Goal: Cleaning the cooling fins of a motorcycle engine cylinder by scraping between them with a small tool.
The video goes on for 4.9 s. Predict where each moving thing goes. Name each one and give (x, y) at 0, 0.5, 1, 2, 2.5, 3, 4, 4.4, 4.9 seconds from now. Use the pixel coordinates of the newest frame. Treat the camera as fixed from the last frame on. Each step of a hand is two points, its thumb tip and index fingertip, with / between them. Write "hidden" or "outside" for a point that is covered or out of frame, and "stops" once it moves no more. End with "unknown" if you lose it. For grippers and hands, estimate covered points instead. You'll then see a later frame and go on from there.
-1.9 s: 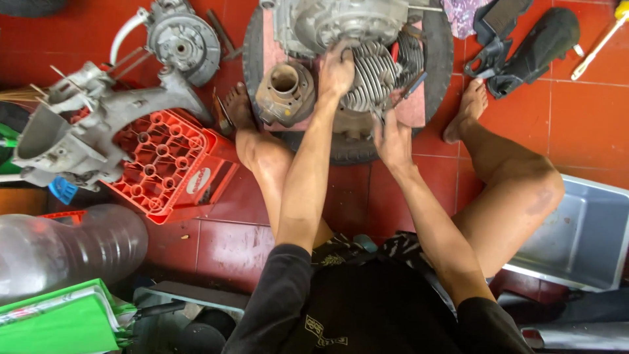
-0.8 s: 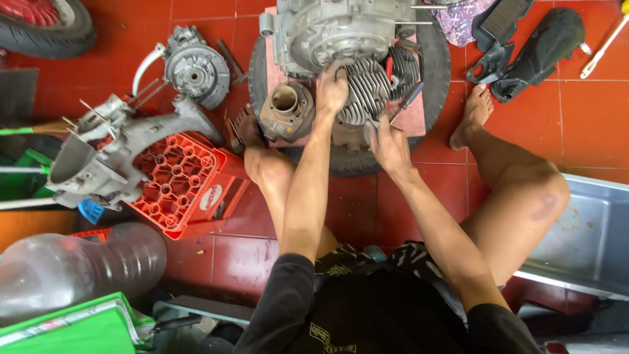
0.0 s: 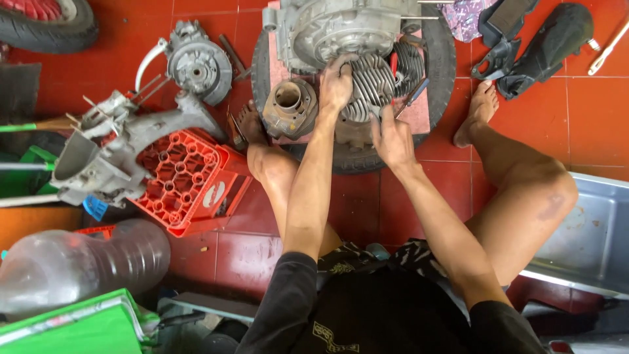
small grey sandpaper piece: (375, 112) (376, 123) (384, 104) (381, 113) (381, 118) (379, 115) (381, 116) (384, 124) (375, 94)
right hand: (376, 119)/(381, 114) (376, 126)/(381, 111) (387, 109)/(398, 111) (380, 117)/(394, 99) (380, 121)/(387, 114) (379, 120)/(394, 91) (381, 122)/(394, 97) (385, 130)/(389, 113) (377, 97)/(385, 90)

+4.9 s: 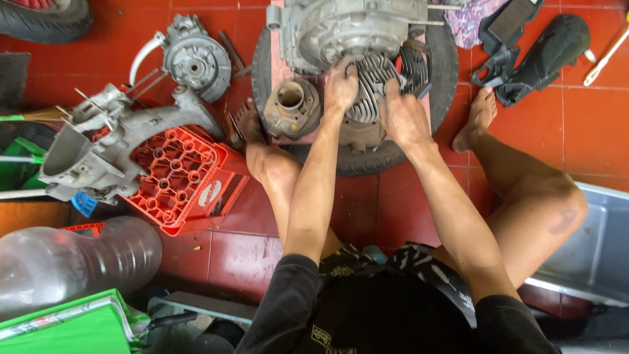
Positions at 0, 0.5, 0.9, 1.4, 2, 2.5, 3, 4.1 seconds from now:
small grey sandpaper piece: (381, 96) (388, 91) (388, 109) (389, 121) (388, 122) (388, 121) (387, 117) (388, 110)
right hand: (383, 99)/(392, 93) (389, 101)/(390, 79) (388, 115)/(395, 107) (385, 121)/(393, 113) (390, 131)/(393, 124) (389, 130)/(393, 125) (387, 120)/(394, 116) (388, 119)/(392, 114)

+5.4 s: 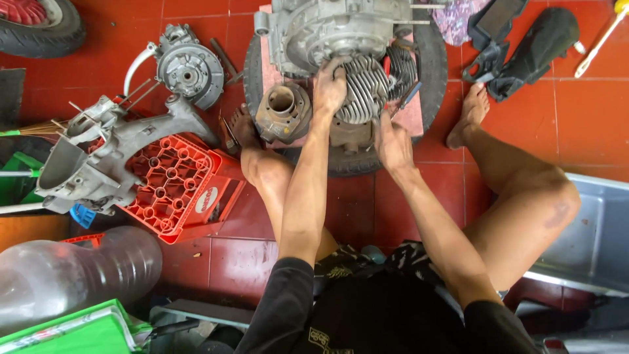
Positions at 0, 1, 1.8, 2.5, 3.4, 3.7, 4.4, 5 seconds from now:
small grey sandpaper piece: (377, 114) (382, 110) (376, 120) (378, 103) (380, 120) (381, 118) (373, 87) (380, 121)
right hand: (379, 124)/(382, 111) (381, 121)/(385, 112) (382, 134)/(385, 126) (382, 117)/(391, 109) (381, 133)/(386, 113) (382, 127)/(389, 113) (377, 97)/(385, 94) (383, 126)/(387, 114)

